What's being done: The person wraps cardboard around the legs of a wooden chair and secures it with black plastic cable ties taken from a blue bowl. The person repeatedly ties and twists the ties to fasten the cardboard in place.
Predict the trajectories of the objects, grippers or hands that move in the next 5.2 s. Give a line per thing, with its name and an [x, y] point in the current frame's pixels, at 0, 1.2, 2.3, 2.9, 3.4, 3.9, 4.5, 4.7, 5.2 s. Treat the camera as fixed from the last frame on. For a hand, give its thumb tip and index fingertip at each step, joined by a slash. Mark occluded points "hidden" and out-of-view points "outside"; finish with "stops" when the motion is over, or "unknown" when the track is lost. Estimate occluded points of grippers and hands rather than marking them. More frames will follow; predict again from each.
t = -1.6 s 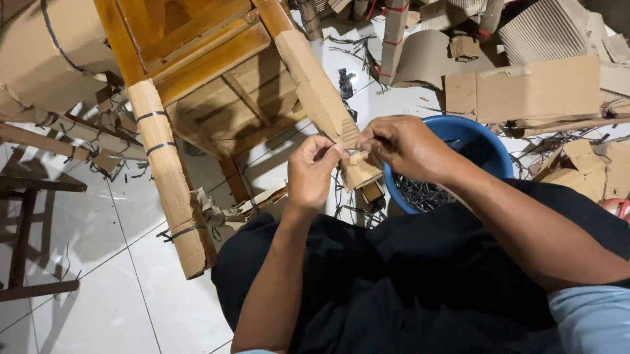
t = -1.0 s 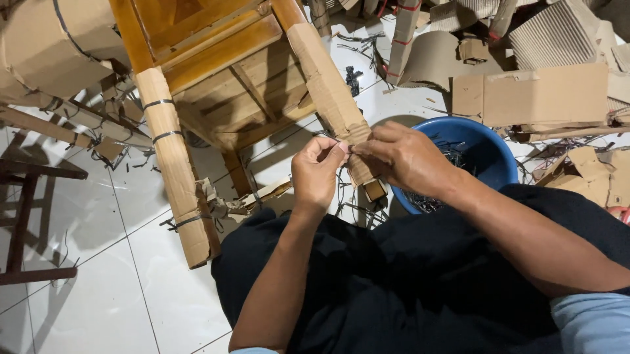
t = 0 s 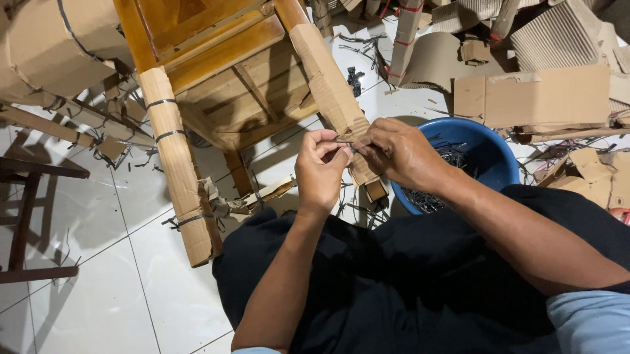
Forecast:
black plastic tie: [349, 144] [353, 148] [363, 149] [365, 148] [366, 145] [365, 144] [367, 148] [366, 150] [358, 155]
left hand: [344, 151]/[332, 136] [347, 154]/[331, 137] [345, 162]/[330, 144] [353, 156]/[355, 152] [348, 154]/[351, 153] [348, 156]/[350, 158] stops
right hand: [363, 148]/[364, 152] [363, 155]/[362, 150] [377, 123]/[379, 130] [372, 128]/[374, 135] [377, 119]/[377, 127] [381, 115]/[381, 124] [386, 115]/[388, 126] [390, 117]/[393, 127] [363, 146]/[369, 142]

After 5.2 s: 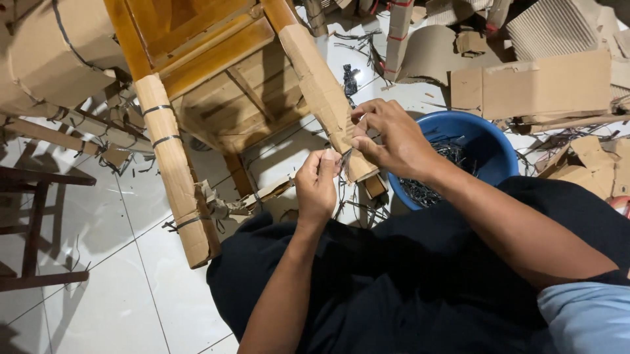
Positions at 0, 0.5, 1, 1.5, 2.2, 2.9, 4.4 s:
black plastic tie: [348, 153] [355, 143] [362, 141] [361, 142] stops
left hand: [329, 153]/[339, 161] [347, 153]/[341, 157] [344, 152]/[342, 156] [339, 158]/[340, 163] [322, 115]/[323, 119] [312, 101]/[317, 104] [370, 96]/[377, 110]
right hand: [352, 144]/[358, 140] [361, 128]/[367, 131] [377, 133]/[382, 142] [380, 124]/[386, 140] [413, 146]/[408, 150] [415, 167]/[414, 167] [456, 91]/[458, 99]

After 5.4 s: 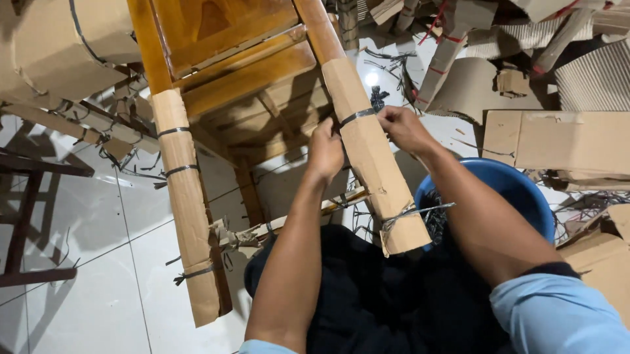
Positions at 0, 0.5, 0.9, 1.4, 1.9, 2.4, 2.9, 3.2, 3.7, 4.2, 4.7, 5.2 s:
black plastic tie: [358, 114] [358, 115] [347, 113] [378, 121] [362, 118] [373, 117] [376, 124] [377, 124] [353, 119] [362, 123] [363, 126] [367, 129]
left hand: [343, 130]/[353, 121] [335, 123]/[341, 126] [345, 115]/[344, 125] [308, 159]/[302, 170] [354, 128]/[361, 111] [350, 93]/[347, 86] [362, 126]/[358, 119] [361, 144]/[364, 129] [354, 144]/[347, 143] [342, 126]/[334, 113] [346, 108]/[348, 115] [347, 122]/[351, 132]
right hand: [373, 118]/[375, 124] [362, 125]/[362, 121] [355, 131]/[346, 110] [407, 106]/[404, 114] [374, 118]/[380, 135] [365, 127]/[372, 146] [384, 104]/[377, 119] [390, 101]/[384, 117] [356, 124]/[356, 143] [374, 103]/[366, 121] [375, 104]/[372, 122] [380, 103]/[376, 121]

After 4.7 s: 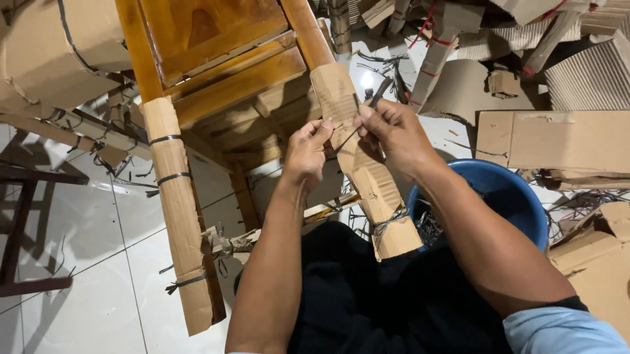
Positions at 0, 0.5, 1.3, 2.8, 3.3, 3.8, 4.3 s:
black plastic tie: [352, 133] [356, 136] [358, 131] [347, 136] [356, 139] [357, 139] [348, 145]
left hand: [335, 115]/[338, 122] [335, 129]/[340, 140] [356, 141]/[356, 137] [341, 147]/[329, 126] [355, 149]/[354, 148] [331, 157]/[328, 165] [326, 153]/[325, 160]
right hand: [363, 112]/[361, 129] [368, 111]/[365, 129] [363, 109]/[358, 125] [359, 147]/[357, 143] [364, 135]/[362, 141] [381, 124]/[386, 134] [364, 121]/[356, 141]

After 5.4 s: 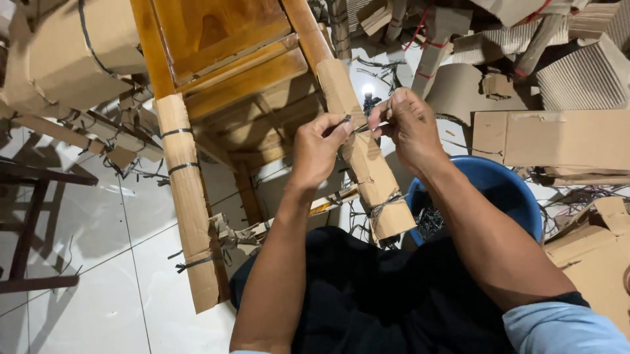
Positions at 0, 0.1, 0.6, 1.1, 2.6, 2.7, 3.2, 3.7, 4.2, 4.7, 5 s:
brown cardboard sleeve: [363, 151] [363, 151] [363, 151] [363, 151] [363, 151] [363, 151] [363, 151] [363, 151] [351, 141] stops
black plastic tie: [360, 127] [360, 126] [363, 118] [346, 118] [340, 119] [341, 119] [340, 120] [353, 129] stops
left hand: [353, 124]/[353, 121] [353, 126]/[356, 121] [361, 125]/[361, 121] [346, 119]/[343, 116] [355, 134]/[348, 126] [353, 132]/[348, 128] [347, 134]/[343, 131] [336, 139]/[332, 141] [333, 105]/[330, 115] [323, 107]/[325, 118] [321, 115]/[323, 123]
right hand: [394, 88]/[388, 112] [394, 88]/[387, 112] [380, 96]/[366, 92] [351, 134]/[356, 121] [354, 119]/[360, 129] [354, 119]/[360, 130] [352, 121]/[357, 128] [367, 116]/[373, 122] [348, 94]/[342, 104] [359, 94]/[362, 96] [336, 94]/[344, 67]

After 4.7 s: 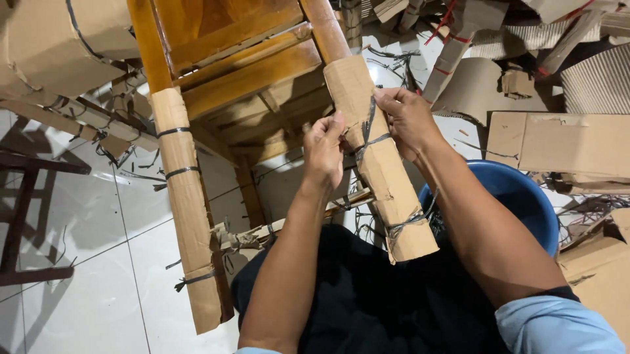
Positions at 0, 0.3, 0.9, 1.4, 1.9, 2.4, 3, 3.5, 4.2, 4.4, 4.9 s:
black plastic tie: hidden hidden hidden hidden hidden hidden hidden [455, 206] [450, 147] [431, 138] [357, 89]
left hand: [339, 108]/[340, 120] [336, 117]/[338, 125] [357, 92]/[347, 69] [353, 101]/[340, 74] [358, 127]/[340, 101] [357, 135]/[331, 100] [366, 126]/[353, 109] [365, 112]/[348, 94] [433, 158]/[429, 107] [412, 144]/[420, 155] [302, 97]/[317, 110]
right hand: [380, 94]/[382, 97] [356, 97]/[365, 64] [334, 102]/[355, 52] [373, 116]/[381, 91] [385, 134]/[376, 111] [411, 170]/[396, 136] [451, 217]/[446, 205] [452, 206]/[454, 204] [471, 153]/[472, 163] [442, 136]/[449, 145] [404, 77]/[406, 87]

